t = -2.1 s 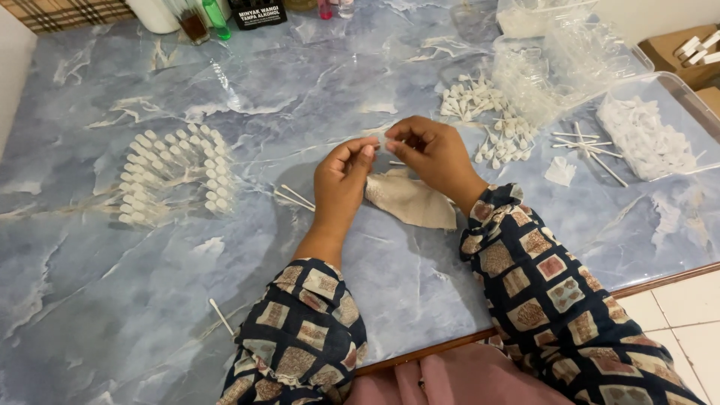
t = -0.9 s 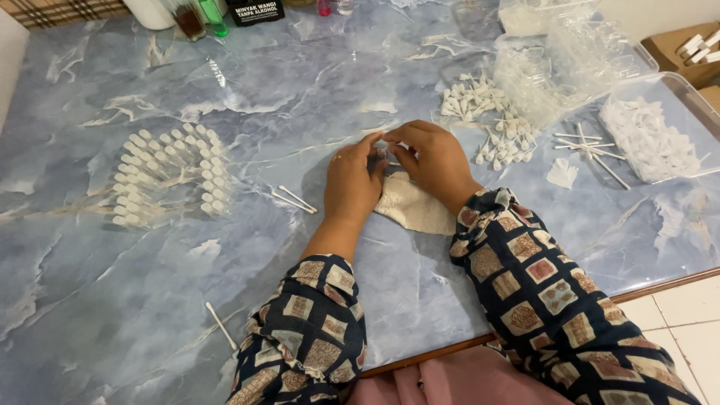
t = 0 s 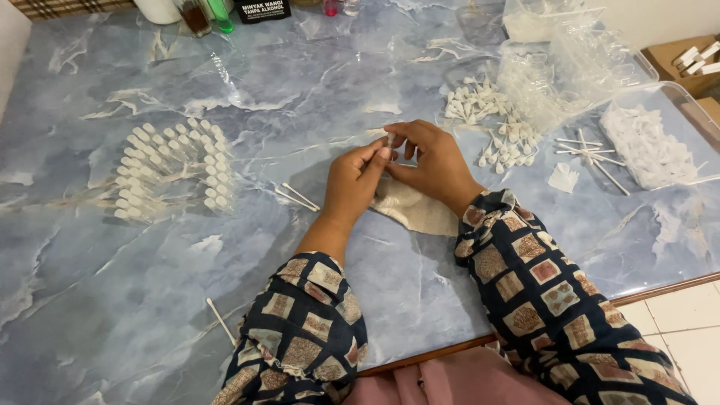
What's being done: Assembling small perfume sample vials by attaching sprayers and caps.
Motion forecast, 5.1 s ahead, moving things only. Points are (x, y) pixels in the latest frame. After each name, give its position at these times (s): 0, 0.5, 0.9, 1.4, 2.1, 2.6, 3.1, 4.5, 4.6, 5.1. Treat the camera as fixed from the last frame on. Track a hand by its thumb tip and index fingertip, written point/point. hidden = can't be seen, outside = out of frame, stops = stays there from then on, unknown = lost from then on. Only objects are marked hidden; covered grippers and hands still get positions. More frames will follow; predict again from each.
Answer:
small clear vial with white cap: (389, 142) (385, 136) (383, 137) (388, 140) (388, 140) (388, 137) (392, 132) (224, 214) stops
left hand: (389, 151)/(391, 137) (382, 151)/(377, 129) (376, 148)/(371, 128) (385, 152)/(380, 134) (378, 151)/(382, 131) (383, 152)/(381, 135) (384, 146)/(383, 131) (218, 228)/(216, 212) (217, 227)/(216, 211) (217, 222)/(207, 194)
right hand: (387, 164)/(386, 128) (390, 155)/(388, 122) (397, 145)/(395, 133) (396, 144)/(395, 125) (386, 157)/(387, 123) (392, 151)/(392, 123) (392, 146)/(395, 126) (234, 226)/(229, 217) stops

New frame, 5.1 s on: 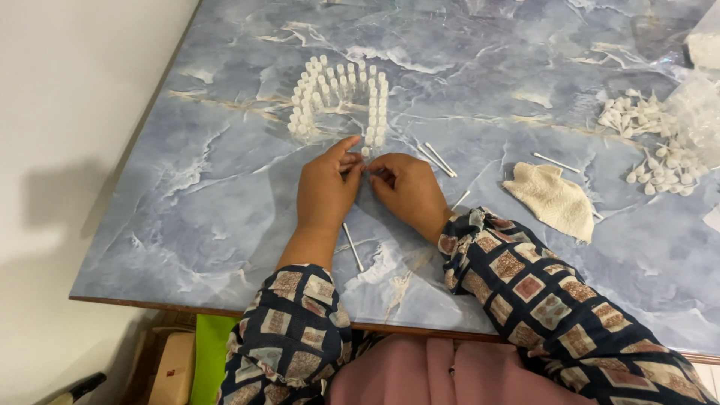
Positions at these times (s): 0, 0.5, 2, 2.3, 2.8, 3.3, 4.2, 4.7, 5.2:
small clear vial with white cap: (366, 156) (366, 155) (406, 141) stops
left hand: (360, 167)/(358, 138) (360, 168)/(359, 139) (560, 165)/(577, 134) (565, 174)/(572, 143) (572, 178)/(571, 146) (571, 177)/(571, 145) outside outside outside
right hand: (372, 177)/(370, 169) (373, 178)/(368, 169) (570, 142)/(561, 129) (568, 153)/(560, 134) (570, 153)/(563, 137) (570, 154)/(562, 139) outside outside outside

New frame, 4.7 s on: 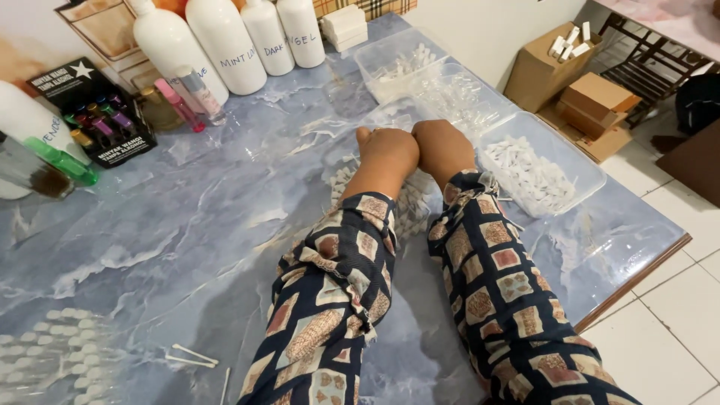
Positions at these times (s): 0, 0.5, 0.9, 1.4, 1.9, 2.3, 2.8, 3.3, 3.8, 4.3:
small clear uncapped vial: hidden hidden (386, 130) (259, 186) (217, 242) (223, 244) (224, 242) (231, 243) (230, 240) (225, 243)
left hand: (400, 151)/(402, 158) (407, 147)/(411, 157) (380, 142)/(387, 135) (254, 188)/(244, 166) (216, 252)/(205, 228) (225, 252)/(213, 230) (229, 248)/(217, 228) (231, 249)/(218, 231) (233, 251)/(208, 234) (228, 249)/(223, 232)
right hand: (422, 150)/(419, 146) (423, 138)/(420, 135) (386, 132)/(393, 123) (264, 193)/(271, 179) (222, 246)/(226, 236) (237, 251)/(237, 241) (239, 257)/(221, 234) (231, 254)/(217, 232) (243, 242)/(233, 230) (234, 243)/(226, 227)

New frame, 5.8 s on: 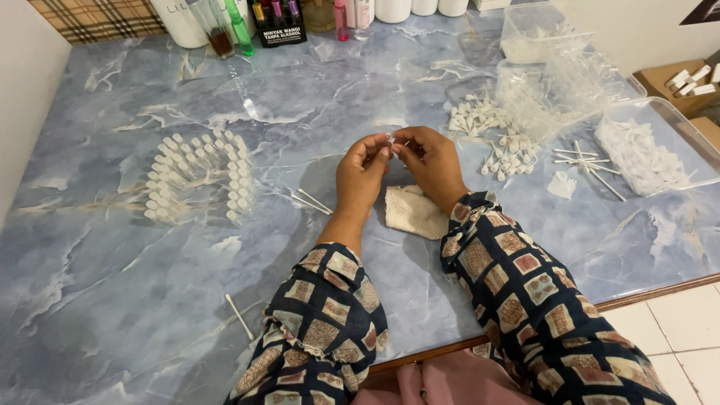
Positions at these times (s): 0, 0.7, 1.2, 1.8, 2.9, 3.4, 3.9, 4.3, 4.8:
small clear uncapped vial: (390, 142) (392, 141) (389, 141) (390, 144) (386, 141) (384, 143) (388, 141) (370, 132) (370, 135)
cream wiping cloth: (414, 211) (414, 211) (414, 211) (414, 211) (414, 211) (414, 211) (414, 211) (414, 211) (410, 193)
left hand: (385, 150)/(384, 135) (387, 148)/(388, 132) (382, 146)/(387, 133) (382, 147)/(387, 132) (383, 148)/(376, 131) (384, 149)/(379, 133) (394, 151)/(390, 133) (372, 140)/(368, 127) (373, 142)/(367, 126)
right hand: (395, 145)/(396, 134) (392, 144)/(393, 134) (391, 144)/(391, 135) (393, 147)/(392, 134) (396, 142)/(392, 133) (396, 140)/(393, 134) (395, 140)/(394, 136) (404, 186)/(391, 169) (401, 170)/(394, 146)

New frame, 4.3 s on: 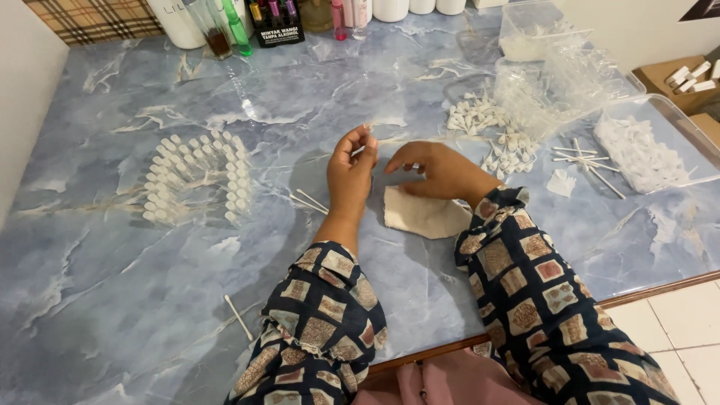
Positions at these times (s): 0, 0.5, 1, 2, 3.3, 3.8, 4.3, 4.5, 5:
small clear uncapped vial: (368, 133) (368, 135) (368, 137) hidden (379, 145) (370, 140) (361, 135) (387, 145) (385, 141)
cream wiping cloth: (422, 213) (409, 194) (412, 209) (398, 159) (391, 163) (398, 156) (401, 169) (396, 165) (392, 171)
left hand: (371, 141)/(367, 128) (371, 142)/(365, 127) (373, 145)/(367, 129) (399, 153)/(391, 134) (389, 152)/(383, 131) (387, 147)/(385, 133) (367, 139)/(361, 126) (394, 150)/(388, 134) (387, 151)/(384, 132)
right hand: (402, 187)/(390, 170) (399, 170)/(393, 147) (393, 201)/(396, 196) (408, 128)/(407, 120) (395, 148)/(395, 146) (414, 134)/(417, 128) (423, 140)/(422, 132) (407, 136)/(406, 125) (391, 145)/(393, 136)

